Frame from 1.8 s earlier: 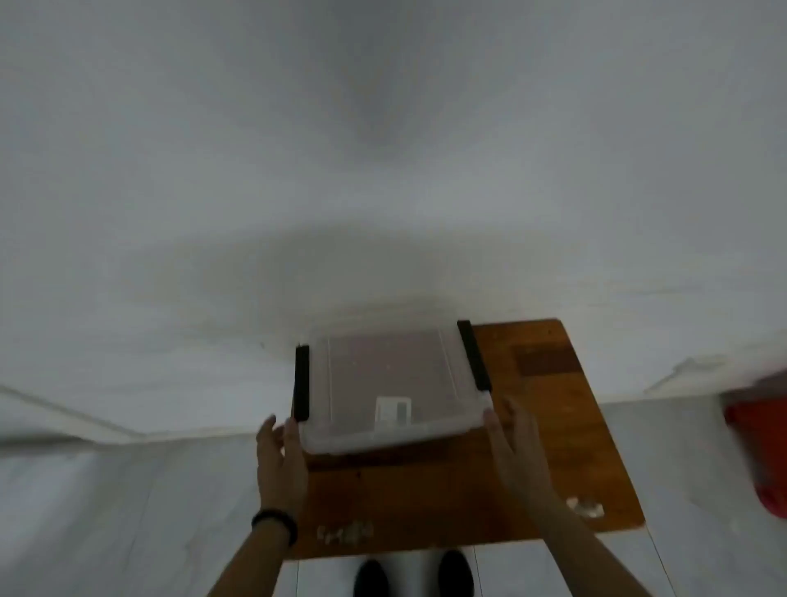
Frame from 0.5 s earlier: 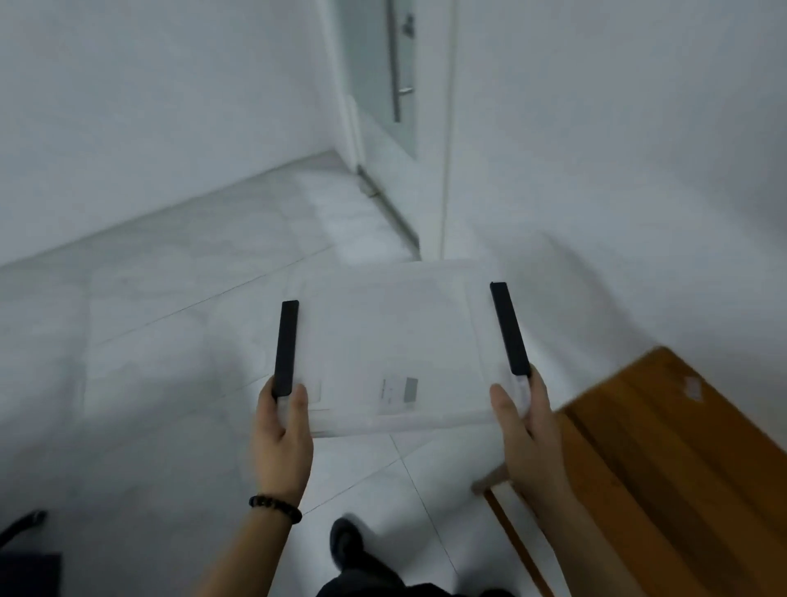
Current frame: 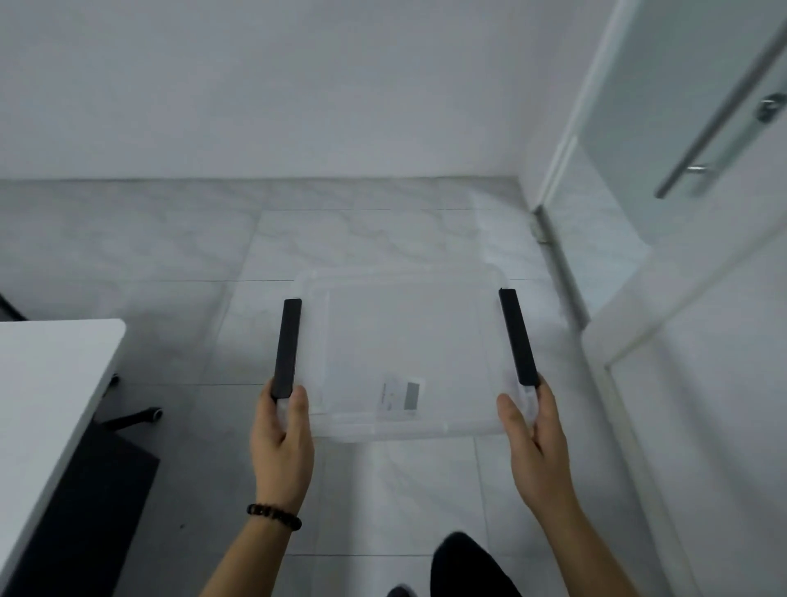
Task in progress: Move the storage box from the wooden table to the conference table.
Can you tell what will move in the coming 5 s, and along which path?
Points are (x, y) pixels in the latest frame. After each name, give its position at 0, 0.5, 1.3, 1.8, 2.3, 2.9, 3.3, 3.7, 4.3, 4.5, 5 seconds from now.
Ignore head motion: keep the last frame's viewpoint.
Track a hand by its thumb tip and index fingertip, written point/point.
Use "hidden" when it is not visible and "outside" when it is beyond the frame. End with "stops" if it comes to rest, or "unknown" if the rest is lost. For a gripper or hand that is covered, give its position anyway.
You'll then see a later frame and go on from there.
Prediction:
clear plastic storage box with black latches: (403, 358) (247, 189) (20, 91) outside outside outside outside outside outside outside outside
clear plastic box lid: (403, 350) (239, 170) (1, 69) outside outside outside outside outside outside outside outside
small white digital hygrometer: (402, 395) (255, 212) (39, 110) outside outside outside outside outside outside outside outside
left hand: (297, 388)/(294, 375) (175, 211)/(169, 211) outside outside outside outside outside outside outside outside outside
right hand: (502, 399)/(518, 366) (311, 181)/(318, 169) (71, 73)/(69, 67) outside outside outside outside outside outside outside outside

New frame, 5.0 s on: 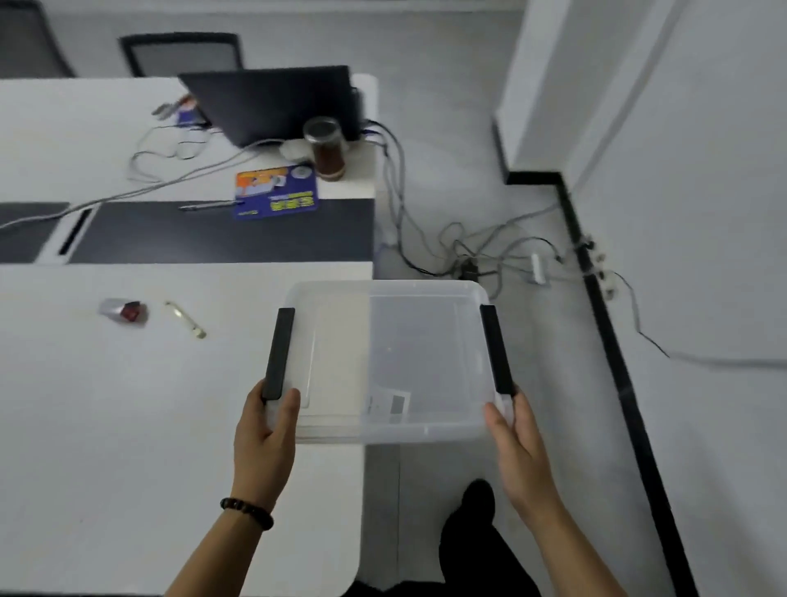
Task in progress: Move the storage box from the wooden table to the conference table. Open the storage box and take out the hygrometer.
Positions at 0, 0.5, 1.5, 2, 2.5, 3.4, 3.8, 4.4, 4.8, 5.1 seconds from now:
clear plastic storage box with black latches: (389, 366) (300, 293) (236, 269) (226, 270) (226, 270) (237, 250) (232, 251) (228, 243) stops
clear plastic box lid: (389, 358) (294, 284) (229, 262) (225, 262) (201, 256) (130, 430) (124, 418) stops
small white digital hygrometer: (389, 404) (319, 310) (259, 274) (256, 274) (256, 274) (256, 274) (257, 275) (269, 298) (222, 261) (231, 298)
left hand: (291, 391)/(284, 377) (237, 327)/(232, 344) (159, 294)/(155, 316) (174, 285)/(160, 307) (136, 299)/(111, 310) (172, 430)/(175, 459) (180, 295)/(147, 312) (209, 290)/(164, 305) (191, 291)/(161, 299) (166, 280)/(176, 284)
right hand: (488, 402)/(493, 369) (366, 249)/(353, 231) (267, 185)/(276, 190) (260, 189)/(265, 184) (243, 185)/(243, 173) (237, 282)/(259, 278) (236, 250)/(240, 259) (265, 280)/(252, 272) (202, 227)/(212, 236) (204, 249)/(222, 278)

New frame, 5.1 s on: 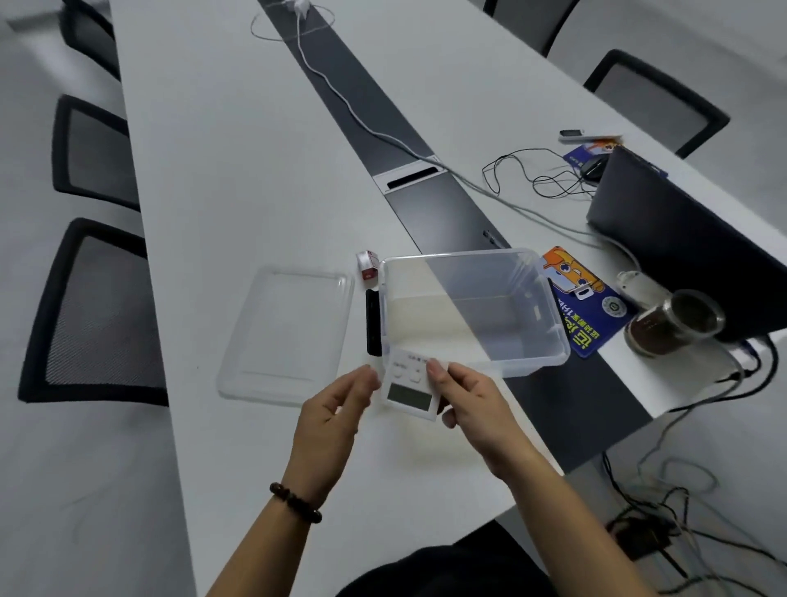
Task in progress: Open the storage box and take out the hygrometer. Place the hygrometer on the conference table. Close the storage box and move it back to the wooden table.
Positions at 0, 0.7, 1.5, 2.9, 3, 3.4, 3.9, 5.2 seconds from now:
small white digital hygrometer: (412, 382) (382, 402) (401, 409) (378, 473) (380, 476) (378, 469) (376, 469) (372, 465)
left hand: (369, 378)/(380, 367) (350, 411)/(338, 376) (379, 412)/(375, 392) (359, 497)/(360, 477) (366, 501)/(366, 481) (365, 488)/(365, 471) (364, 488)/(361, 475) (261, 389)/(261, 394)
right hand: (431, 362)/(417, 387) (429, 412)/(401, 380) (409, 449)/(413, 423) (394, 477)/(393, 459) (398, 478)/(396, 464) (399, 473)/(392, 463) (400, 472)/(388, 457) (313, 360)/(346, 338)

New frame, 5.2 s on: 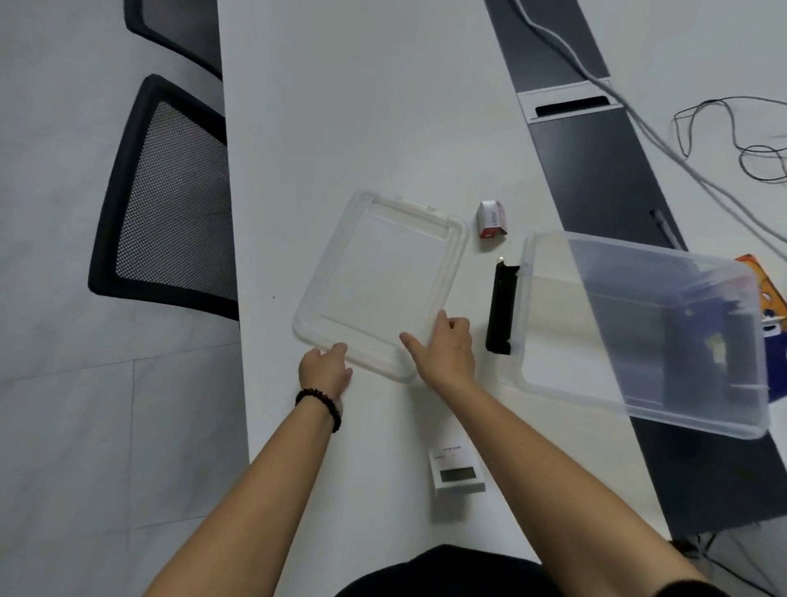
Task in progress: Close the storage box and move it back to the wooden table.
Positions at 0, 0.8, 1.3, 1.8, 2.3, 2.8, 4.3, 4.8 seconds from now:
clear plastic storage box with black latches: (635, 330) (635, 330) (635, 330) (635, 330) (606, 344) (597, 365) (602, 362) (596, 393)
clear plastic box lid: (382, 283) (355, 282) (462, 302) (665, 328) (632, 340) (622, 365) (629, 361) (637, 397)
left hand: (344, 348)/(341, 351) (326, 347)/(297, 351) (352, 321)/(331, 303) (547, 316)/(545, 289) (502, 334)/(502, 304) (497, 346)/(486, 316) (564, 368)/(463, 323) (490, 419)/(465, 403)
right hand: (408, 330)/(446, 309) (402, 333)/(441, 289) (589, 292)/(617, 255) (785, 379)/(781, 361) (744, 379)/(753, 357) (734, 413)/(744, 392) (697, 403)/(729, 384) (716, 434)/(754, 389)

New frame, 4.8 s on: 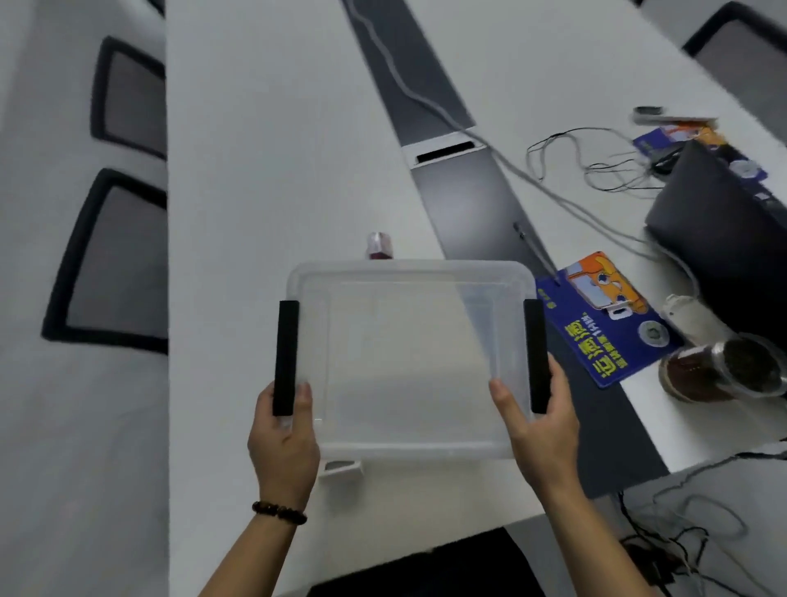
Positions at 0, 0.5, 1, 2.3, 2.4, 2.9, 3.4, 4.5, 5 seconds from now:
clear plastic storage box with black latches: (412, 364) (175, 498) outside outside outside outside outside outside outside
clear plastic box lid: (412, 356) (157, 500) outside outside outside outside outside outside outside
left hand: (304, 385)/(300, 380) outside outside outside outside outside outside outside outside
right hand: (494, 384)/(534, 348) (274, 468)/(304, 392) outside outside outside outside outside outside outside

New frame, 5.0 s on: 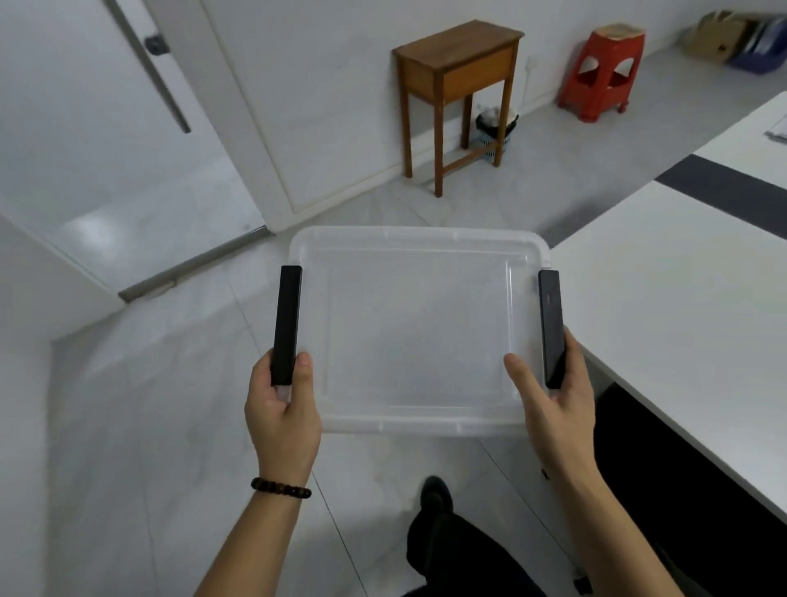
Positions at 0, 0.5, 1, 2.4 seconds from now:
clear plastic storage box with black latches: (421, 335) (361, 127) (432, 26) outside
clear plastic box lid: (421, 327) (361, 123) (433, 23) outside
left hand: (304, 355)/(298, 348) (299, 144)/(295, 146) (383, 32)/(381, 30) (435, 5)/(429, 10)
right hand: (512, 357)/(550, 314) (414, 130)/(433, 106) (464, 42)/(486, 31) outside

